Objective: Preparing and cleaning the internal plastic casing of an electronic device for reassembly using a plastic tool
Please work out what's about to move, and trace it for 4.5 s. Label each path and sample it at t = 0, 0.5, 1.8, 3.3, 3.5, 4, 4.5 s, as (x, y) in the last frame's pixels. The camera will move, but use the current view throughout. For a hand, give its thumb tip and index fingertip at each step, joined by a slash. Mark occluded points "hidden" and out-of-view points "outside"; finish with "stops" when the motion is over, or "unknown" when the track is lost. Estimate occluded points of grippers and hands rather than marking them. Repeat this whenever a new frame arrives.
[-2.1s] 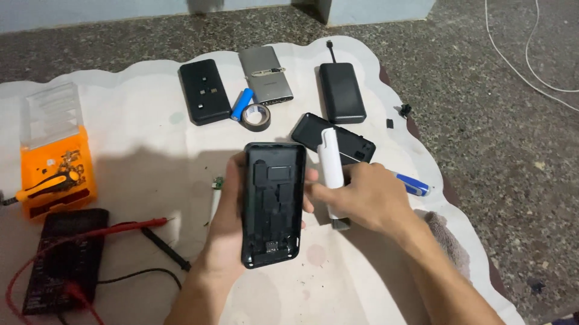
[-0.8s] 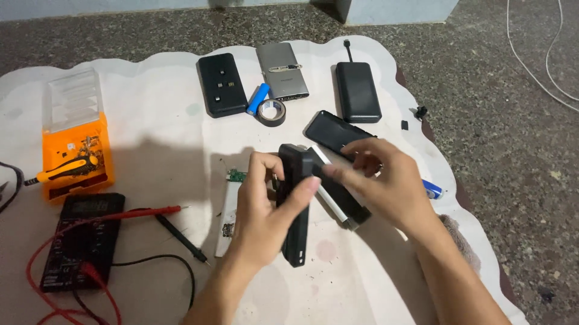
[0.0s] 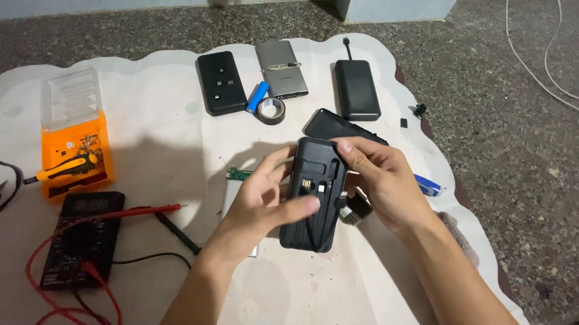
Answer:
black power bank casing with built-in cables: (313, 194) (311, 194) (275, 180) (302, 181) (302, 183) (310, 183) (301, 183)
white cleaning brush: (351, 204) (351, 204) (333, 178) (365, 165) (363, 173) (375, 146) (372, 167)
left hand: (314, 202)/(308, 148) (328, 206)/(316, 176) (283, 159)/(283, 166) (290, 165)/(284, 198) (288, 166)/(276, 199) (296, 172)/(280, 203) (286, 167)/(277, 200)
right hand: (342, 144)/(322, 150) (340, 144)/(321, 151) (315, 182)/(328, 147) (345, 180)/(363, 146) (351, 187)/(362, 146) (352, 165)/(378, 134) (353, 181)/(367, 148)

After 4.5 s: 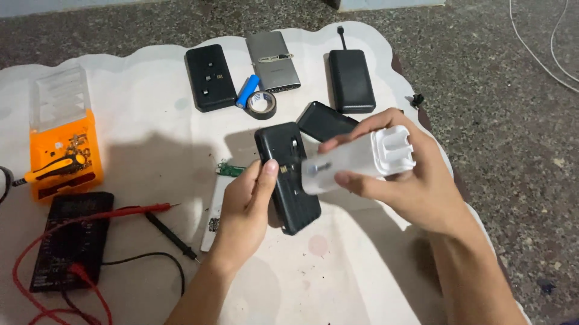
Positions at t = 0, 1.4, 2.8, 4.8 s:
black power bank casing with built-in cables: (288, 178) (265, 176) (253, 172) (263, 171)
white cleaning brush: (356, 161) (334, 157) (318, 188) (324, 175)
left hand: (271, 162)/(264, 196) (248, 148)/(259, 165) (228, 143)/(265, 140) (262, 147)/(270, 144)
right hand: (337, 176)/(351, 141) (318, 172)/(330, 140) (303, 211)/(301, 176) (468, 61)/(470, 25)

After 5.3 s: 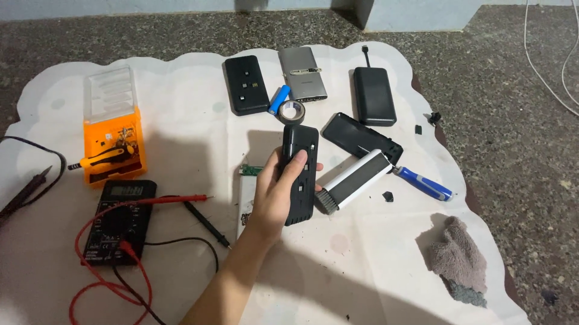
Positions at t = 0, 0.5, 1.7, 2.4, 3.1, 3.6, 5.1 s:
black power bank casing with built-in cables: (299, 174) (300, 175) (286, 171) (285, 173) (280, 166) (286, 175) (290, 177)
white cleaning brush: (355, 181) (355, 181) (325, 203) (341, 171) (341, 155) (331, 163) (365, 148)
left hand: (302, 152)/(305, 149) (303, 153)/(306, 150) (271, 146)/(289, 140) (261, 143)/(300, 142) (251, 139)/(296, 137) (274, 150)/(274, 111) (278, 148)/(299, 116)

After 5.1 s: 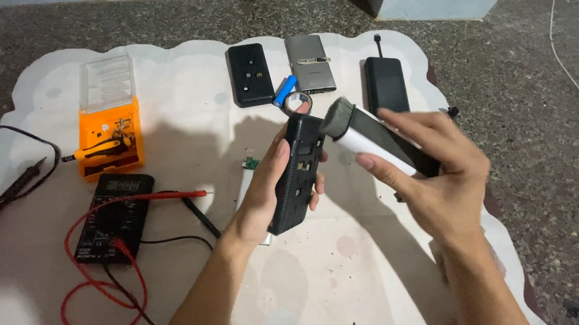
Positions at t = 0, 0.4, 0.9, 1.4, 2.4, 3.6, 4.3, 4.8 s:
black power bank casing with built-in cables: (297, 173) (297, 190) (306, 192) (292, 173) (304, 176) (298, 183) (302, 187) (292, 183)
white cleaning brush: (380, 143) (358, 158) (391, 137) (371, 154) (354, 173) (368, 145) (346, 190) (344, 201)
left hand: (285, 141)/(308, 106) (300, 149)/(327, 143) (307, 159)/(330, 138) (284, 143)/(281, 141) (288, 151)/(309, 115) (272, 136)/(322, 147) (276, 142)/(282, 137) (265, 134)/(313, 162)
right hand: (361, 159)/(382, 117) (353, 173)/(353, 146) (374, 159)/(397, 115) (369, 158)/(373, 139) (333, 183)/(357, 155) (369, 162)/(389, 128) (321, 197)/(327, 201) (315, 214)/(317, 202)

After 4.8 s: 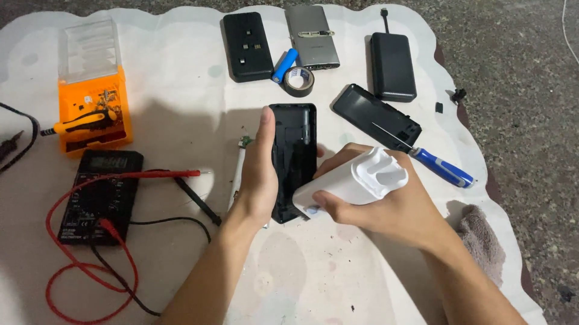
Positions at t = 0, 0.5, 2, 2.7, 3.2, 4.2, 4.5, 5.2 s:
black power bank casing with built-in cables: (292, 162) (295, 163) (287, 155) (301, 158) (271, 150) (258, 143) (255, 143) (280, 154)
white cleaning brush: (349, 182) (357, 165) (350, 176) (350, 185) (341, 194) (377, 161) (364, 166) (394, 156)
left hand: (264, 108)/(315, 142) (268, 115)/(327, 142) (256, 113)/(310, 144) (277, 146)/(323, 145) (230, 146)/(290, 133) (198, 126)/(272, 89) (200, 120)/(277, 95) (235, 117)/(304, 117)
right hand: (318, 196)/(319, 183) (330, 165)/(324, 154) (325, 177)/(327, 187) (320, 190)/(324, 205) (313, 199)/(316, 216) (351, 156)/(342, 186) (338, 161)/(331, 180) (364, 156)/(357, 163)

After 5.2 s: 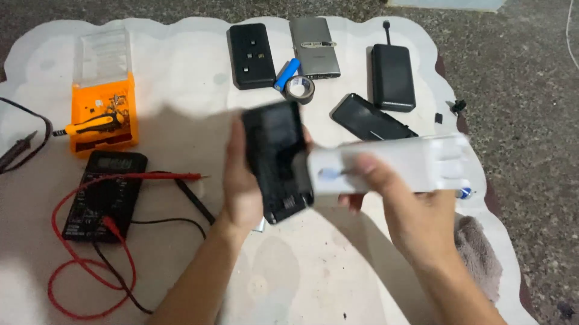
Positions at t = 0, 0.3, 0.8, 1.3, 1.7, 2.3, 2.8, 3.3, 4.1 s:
black power bank casing with built-in cables: (276, 161) (309, 189) (307, 186) (297, 176) (288, 172) (283, 170) (293, 173) (234, 141) (246, 146)
white cleaning brush: (385, 166) (390, 163) (352, 178) (371, 167) (376, 175) (377, 164) (427, 141) (361, 149) (335, 179)
left hand: (233, 125)/(300, 126) (280, 135)/(345, 141) (283, 133)/(340, 131) (270, 125)/(324, 114) (255, 123)/(309, 110) (245, 120)/(303, 108) (265, 121)/(307, 115) (192, 107)/(254, 110) (203, 109)/(269, 119)
right hand: (355, 165)/(349, 172) (367, 150)/(361, 152) (325, 175)/(321, 192) (338, 164)/(342, 156) (339, 171)/(345, 163) (351, 163)/(343, 166) (413, 127)/(406, 129) (341, 166)/(347, 144) (315, 192)/(325, 205)

